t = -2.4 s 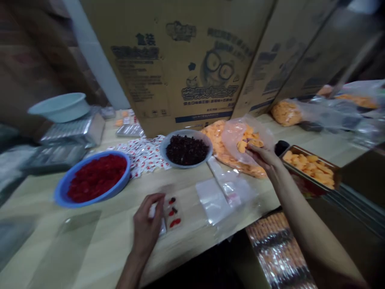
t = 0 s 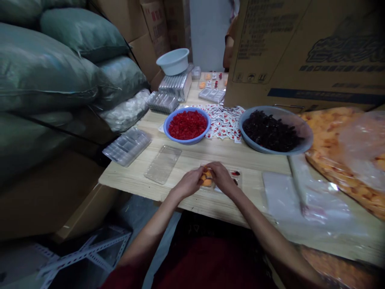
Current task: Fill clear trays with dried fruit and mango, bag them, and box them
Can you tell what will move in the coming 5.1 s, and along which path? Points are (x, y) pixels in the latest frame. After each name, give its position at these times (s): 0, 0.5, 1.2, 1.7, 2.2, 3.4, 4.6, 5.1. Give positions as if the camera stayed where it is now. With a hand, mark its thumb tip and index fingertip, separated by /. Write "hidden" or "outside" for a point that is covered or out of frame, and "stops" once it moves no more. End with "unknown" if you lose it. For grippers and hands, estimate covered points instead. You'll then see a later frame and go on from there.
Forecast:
clear compartment tray: (220, 181) (220, 181) (220, 181) (220, 181) (220, 181) (219, 178) (217, 187) (207, 183)
orange mango piece: (207, 182) (205, 180) (204, 181) (203, 181) (203, 181) (205, 180) (211, 197) (203, 193)
orange mango piece: (208, 173) (205, 171) (205, 172) (205, 172) (205, 172) (207, 171) (208, 184) (200, 180)
clear tray lid: (163, 164) (163, 164) (163, 164) (165, 163) (165, 162) (219, 178) (221, 187) (211, 182)
left hand: (202, 180)/(208, 174) (204, 176)/(204, 176) (228, 184)/(228, 167) (175, 161)/(172, 164) (172, 163)/(173, 165) (199, 175)/(195, 165) (216, 190)/(214, 183) (206, 186)/(206, 180)
right hand: (211, 170)/(206, 170) (209, 175)/(203, 176) (251, 172)/(234, 170) (246, 181)/(238, 176) (238, 186)/(233, 181) (237, 186)/(240, 177) (264, 195)/(266, 185) (276, 206)/(272, 213)

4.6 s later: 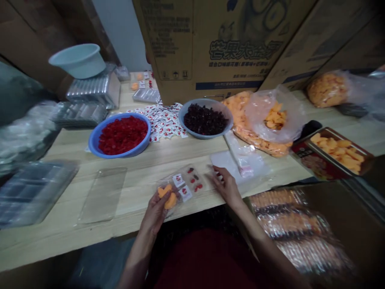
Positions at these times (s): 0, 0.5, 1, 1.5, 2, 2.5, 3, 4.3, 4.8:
clear compartment tray: (180, 187) (170, 186) (172, 186) (194, 180) (205, 188) (211, 185) (224, 178) (217, 185) (227, 188)
orange mango piece: (171, 201) (162, 201) (165, 201) (186, 194) (196, 203) (204, 198) hidden hidden hidden
orange mango piece: (164, 190) (155, 191) (158, 191) (179, 185) (189, 192) (196, 187) (210, 183) (202, 192) (218, 195)
clear tray lid: (180, 186) (170, 185) (172, 185) (194, 179) (205, 188) (212, 183) (226, 178) (219, 185) (236, 188)
clear plastic sleeve bag: (224, 163) (224, 163) (231, 170) (227, 168) (228, 168) (231, 169) (227, 176) (216, 184) (226, 188)
left hand: (172, 193)/(171, 186) (163, 193)/(163, 187) (165, 193)/(165, 187) (186, 185)/(184, 180) (197, 193)/(193, 187) (204, 188)/(200, 185) unknown
right hand: (212, 177)/(212, 168) (224, 180)/(223, 187) (226, 170)/(227, 174) (218, 173)/(219, 174) (219, 172)/(219, 174) (231, 184)/(230, 185) (216, 194)/(213, 198) (206, 217)/(200, 203) (226, 220)/(215, 207)

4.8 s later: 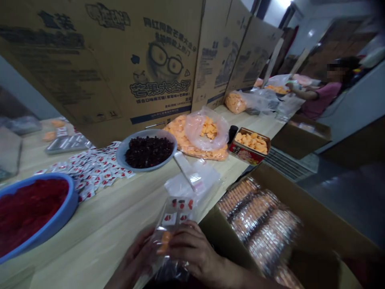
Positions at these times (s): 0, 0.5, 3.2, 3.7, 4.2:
clear compartment tray: (173, 225) (220, 233) hidden hidden hidden
clear tray lid: (173, 224) (220, 232) hidden hidden hidden
clear plastic sleeve bag: (173, 225) (220, 233) hidden hidden hidden
right hand: (174, 269)/(163, 258) (263, 257)/(242, 246) unknown

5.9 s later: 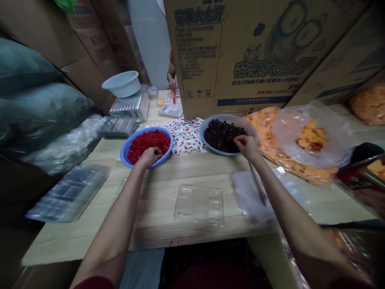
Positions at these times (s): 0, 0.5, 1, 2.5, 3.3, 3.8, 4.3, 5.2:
red dried fruit piece: hidden (163, 151) (214, 194) (210, 190) stops
dark dried fruit piece: hidden (227, 138) (233, 152) (211, 189) stops
dark dried fruit piece: hidden hidden hidden hidden (231, 133) (215, 195) stops
left hand: (161, 157)/(161, 156) (166, 154)/(167, 151) (212, 191)/(214, 193) (159, 157)/(158, 156) (208, 193)/(211, 190) (181, 174)/(185, 169) (164, 144)/(164, 139) (151, 156)/(154, 151)
right hand: (235, 142)/(233, 141) (228, 139)/(228, 139) (230, 150)/(232, 151) (206, 154)/(203, 154) (231, 135)/(230, 133) (215, 197)/(211, 198) (219, 201)/(212, 198) (228, 208)/(223, 204)

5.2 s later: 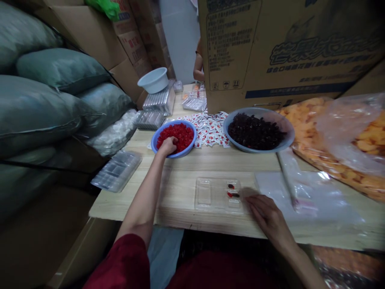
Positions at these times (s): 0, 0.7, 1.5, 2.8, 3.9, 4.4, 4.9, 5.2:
red dried fruit pieces: (175, 141) (230, 200) (234, 200) stops
left hand: (176, 147)/(178, 142) (232, 196)/(234, 197) (216, 142)/(214, 135) (217, 181)/(220, 178) unknown
right hand: (251, 206)/(244, 200) (251, 205)/(245, 202) (244, 189)/(239, 178) (222, 208)/(215, 203) unknown

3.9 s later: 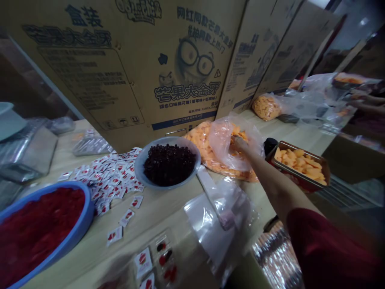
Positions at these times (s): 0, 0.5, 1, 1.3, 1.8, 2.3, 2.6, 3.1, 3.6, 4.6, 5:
orange mango piece: hidden hidden hidden hidden hidden hidden hidden (238, 146) (122, 280) (119, 287) outside
orange mango piece: hidden hidden hidden hidden hidden hidden hidden (256, 145) (166, 261) outside outside

